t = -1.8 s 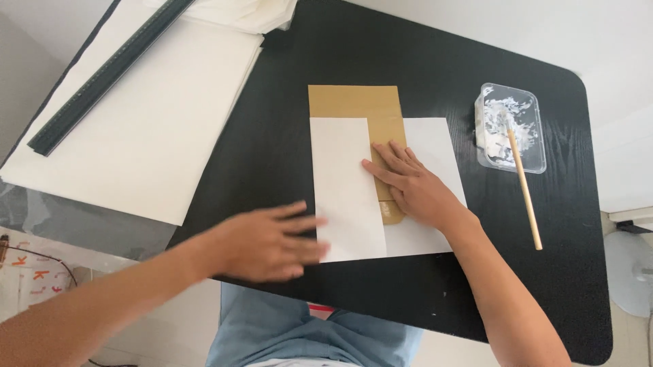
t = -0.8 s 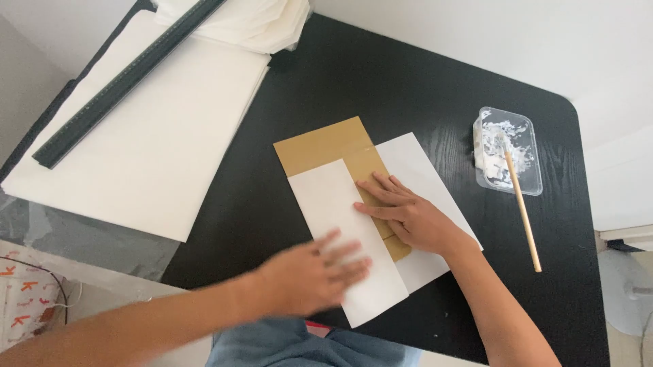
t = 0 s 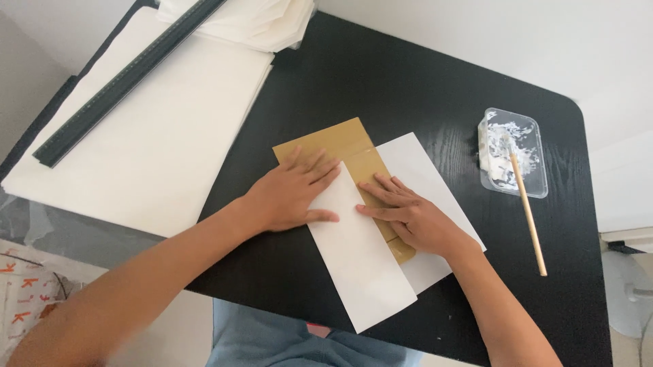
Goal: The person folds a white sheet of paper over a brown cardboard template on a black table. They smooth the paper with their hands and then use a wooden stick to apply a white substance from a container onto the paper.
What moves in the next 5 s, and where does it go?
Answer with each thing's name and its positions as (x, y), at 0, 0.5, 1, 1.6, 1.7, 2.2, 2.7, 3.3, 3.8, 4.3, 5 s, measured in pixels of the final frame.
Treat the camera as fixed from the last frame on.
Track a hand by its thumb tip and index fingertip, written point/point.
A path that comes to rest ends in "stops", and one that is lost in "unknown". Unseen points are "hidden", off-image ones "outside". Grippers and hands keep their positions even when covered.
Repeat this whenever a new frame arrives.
white sheet of paper: (370, 234) (379, 215) (380, 221) (372, 238) (372, 239) (373, 241) (373, 241) (370, 244) (366, 244) (364, 244) (370, 238)
brown cardboard template: (355, 183) (371, 167) (367, 171) (354, 185) (354, 188) (354, 188) (354, 188) (326, 158) (324, 157) (324, 156) (353, 185)
left hand: (337, 222)/(339, 172) (325, 257)/(335, 205) (339, 289)/(340, 286) (330, 243)/(346, 217) (331, 243)/(347, 219) (333, 245)/(351, 224) (334, 244)/(350, 222) (334, 244)/(352, 223) (335, 244)/(351, 223) (334, 244)/(351, 220) (334, 240)/(348, 216)
right hand: (385, 215)/(356, 211) (400, 199)/(373, 190) (401, 204)/(369, 195) (417, 185)/(433, 155) (417, 186)/(433, 158) (422, 187)/(437, 160) (424, 203)/(426, 202) (380, 239)/(385, 240) (363, 237)/(356, 211) (365, 238)/(350, 199) (435, 214)/(442, 217)

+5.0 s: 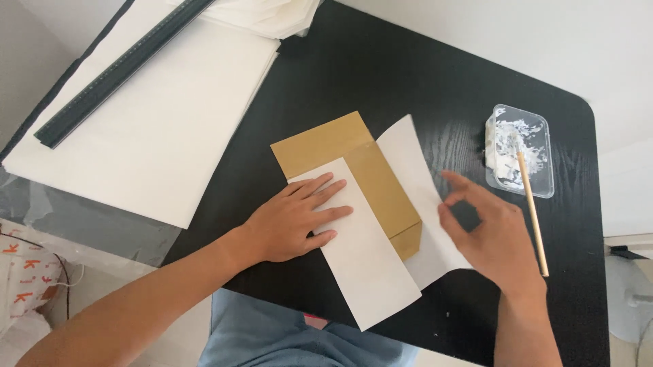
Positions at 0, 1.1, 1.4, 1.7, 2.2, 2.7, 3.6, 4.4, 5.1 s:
white sheet of paper: (371, 232) (360, 238) (359, 238) (363, 236) (365, 230) (370, 224) stops
brown cardboard template: (356, 178) (327, 147) (327, 147) (332, 150) (339, 158) (354, 172) stops
left hand: (335, 233)/(350, 209) (336, 234)/(352, 211) (336, 235)/(352, 212) (335, 234)/(344, 202) (338, 229)/(340, 192) (336, 224)/(338, 190) (326, 209)/(322, 167) (326, 210)/(322, 174) (327, 211)/(324, 175)
right hand: (439, 211)/(446, 214) (366, 249)/(372, 244) (363, 243)/(360, 226) (377, 236)/(383, 216) (399, 228)/(407, 225) (461, 198)/(465, 195) (403, 203)/(402, 175) (400, 211)/(401, 174) (392, 217)/(394, 182)

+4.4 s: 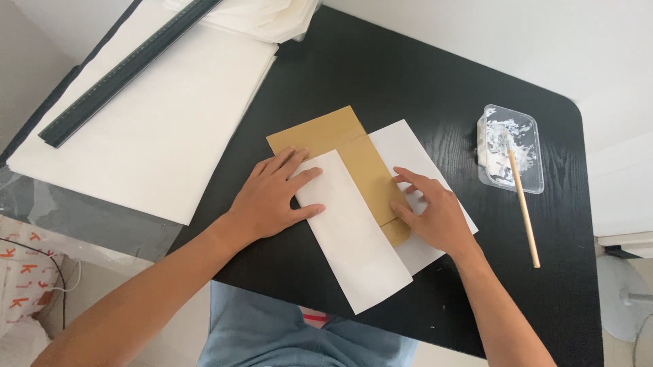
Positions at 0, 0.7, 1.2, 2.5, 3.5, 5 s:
left hand: (323, 206)/(318, 172) (323, 207)/(320, 173) (324, 201)/(321, 171) (335, 274)/(345, 228) (332, 305)/(339, 256) (330, 236)/(339, 207)
right hand: (394, 206)/(395, 170) (387, 211)/(389, 178) (356, 223)/(362, 189) (367, 216)/(361, 187) (368, 215)/(365, 191) (424, 183)/(461, 143)

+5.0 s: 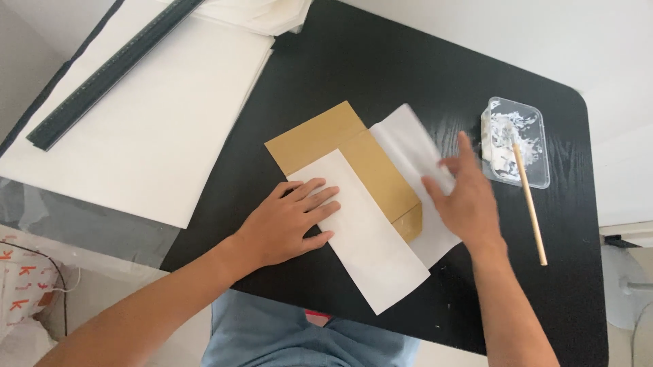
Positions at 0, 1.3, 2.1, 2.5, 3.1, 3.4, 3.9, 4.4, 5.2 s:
white sheet of paper: (373, 218) (359, 230) (337, 227) (337, 221) (339, 218) stops
brown cardboard template: (353, 169) (331, 136) (346, 132) (345, 128) stops
left hand: (332, 236)/(340, 206) (327, 220)/(333, 202) (327, 187)/(344, 174) (333, 185)/(343, 168) (343, 198)/(340, 165) (341, 194)/(335, 158) (340, 191)/(340, 162) (330, 188)/(334, 163) (327, 195)/(323, 166)
right hand: (428, 181)/(465, 138) (369, 213)/(356, 194) (346, 214)/(344, 171) (346, 207)/(344, 168) (343, 217)/(345, 168) (344, 215)/(345, 167) (347, 214)/(343, 170) (353, 204)/(349, 167) (357, 229)/(362, 169)

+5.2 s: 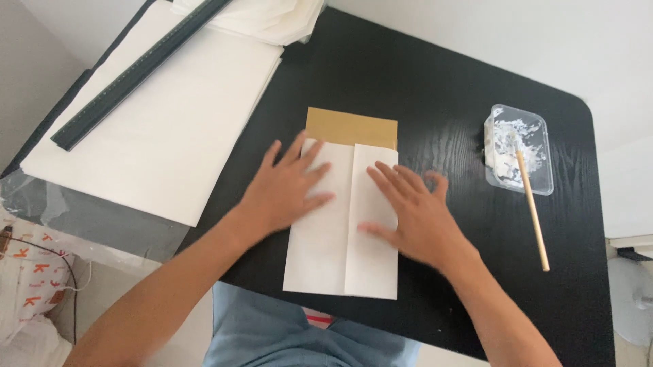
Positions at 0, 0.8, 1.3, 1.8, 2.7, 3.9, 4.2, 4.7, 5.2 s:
white sheet of paper: (345, 217) (360, 228) (338, 226) (338, 213) (338, 212) (348, 215) stops
brown cardboard template: (352, 128) (352, 128) (352, 128) (352, 173) (352, 171) (361, 175) stops
left hand: (332, 197)/(328, 169) (281, 263)/(275, 233) (280, 234)/(288, 215) (300, 192)/(304, 166) (315, 227)/(301, 168) (325, 236)/(311, 172) (323, 236)/(312, 174) (317, 233)/(314, 171) (311, 228)/(313, 168)
right hand: (360, 230)/(366, 171) (434, 283)/(468, 244) (411, 245)/(414, 210) (387, 215)/(402, 180) (375, 237)/(397, 182) (390, 243)/(408, 184) (398, 249)/(412, 188) (399, 245)/(414, 184) (401, 240)/(414, 181)

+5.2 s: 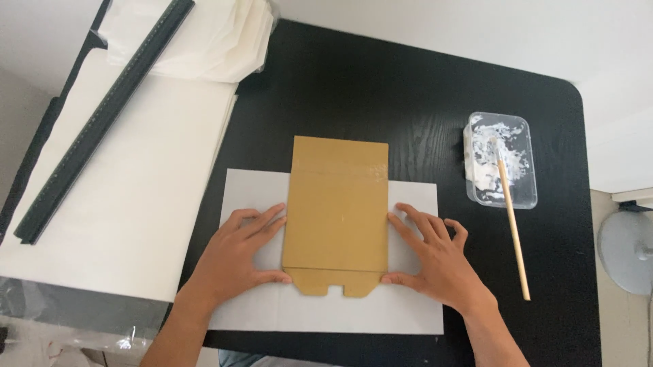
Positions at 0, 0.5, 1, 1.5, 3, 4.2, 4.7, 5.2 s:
left hand: (290, 279)/(284, 216) (289, 278)/(284, 217) (288, 278)/(283, 217) (288, 276)/(283, 218) (290, 277)/(284, 219) (263, 249)/(245, 214) (266, 263)/(252, 218) (295, 245)/(309, 221)

